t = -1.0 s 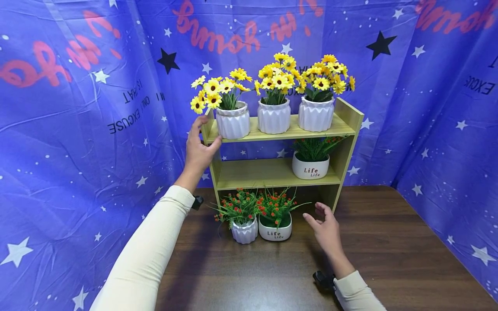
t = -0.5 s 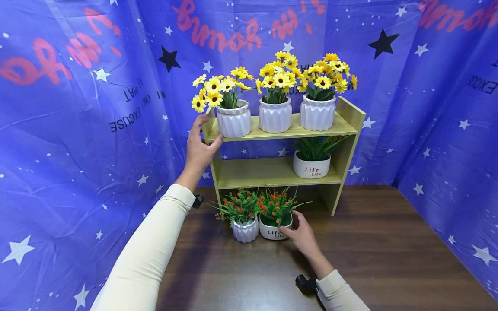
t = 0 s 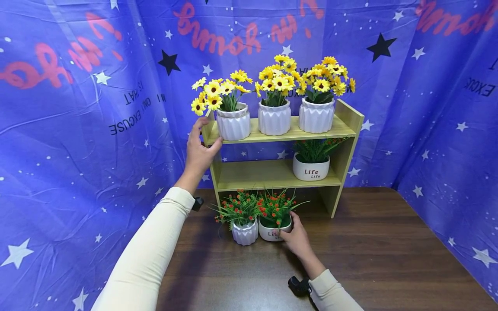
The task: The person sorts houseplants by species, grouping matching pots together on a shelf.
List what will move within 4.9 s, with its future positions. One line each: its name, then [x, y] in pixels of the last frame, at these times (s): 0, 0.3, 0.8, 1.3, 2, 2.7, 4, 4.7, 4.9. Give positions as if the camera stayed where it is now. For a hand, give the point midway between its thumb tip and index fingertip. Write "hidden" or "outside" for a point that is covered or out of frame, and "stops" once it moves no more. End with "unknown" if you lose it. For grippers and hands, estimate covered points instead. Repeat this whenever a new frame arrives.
orange-flowered plant in white oval Life pot: [275, 222] [278, 223] [285, 213] [288, 192] [276, 176] [273, 168] [277, 163] stops
right hand: [282, 222] [286, 222] [295, 213] [298, 194] [286, 176] [281, 163] [289, 160] [290, 192] [281, 206]

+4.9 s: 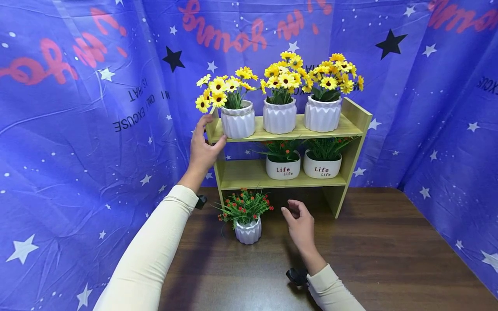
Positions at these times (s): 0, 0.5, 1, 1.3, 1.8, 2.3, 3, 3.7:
orange-flowered plant in white ribbed pot: [247, 221] [247, 221] [247, 221] [247, 219] [248, 220] [250, 222] [247, 178] [242, 169]
right hand: [285, 205] [263, 223] [252, 226] [251, 224] [250, 223] [253, 223] [250, 179] [245, 165]

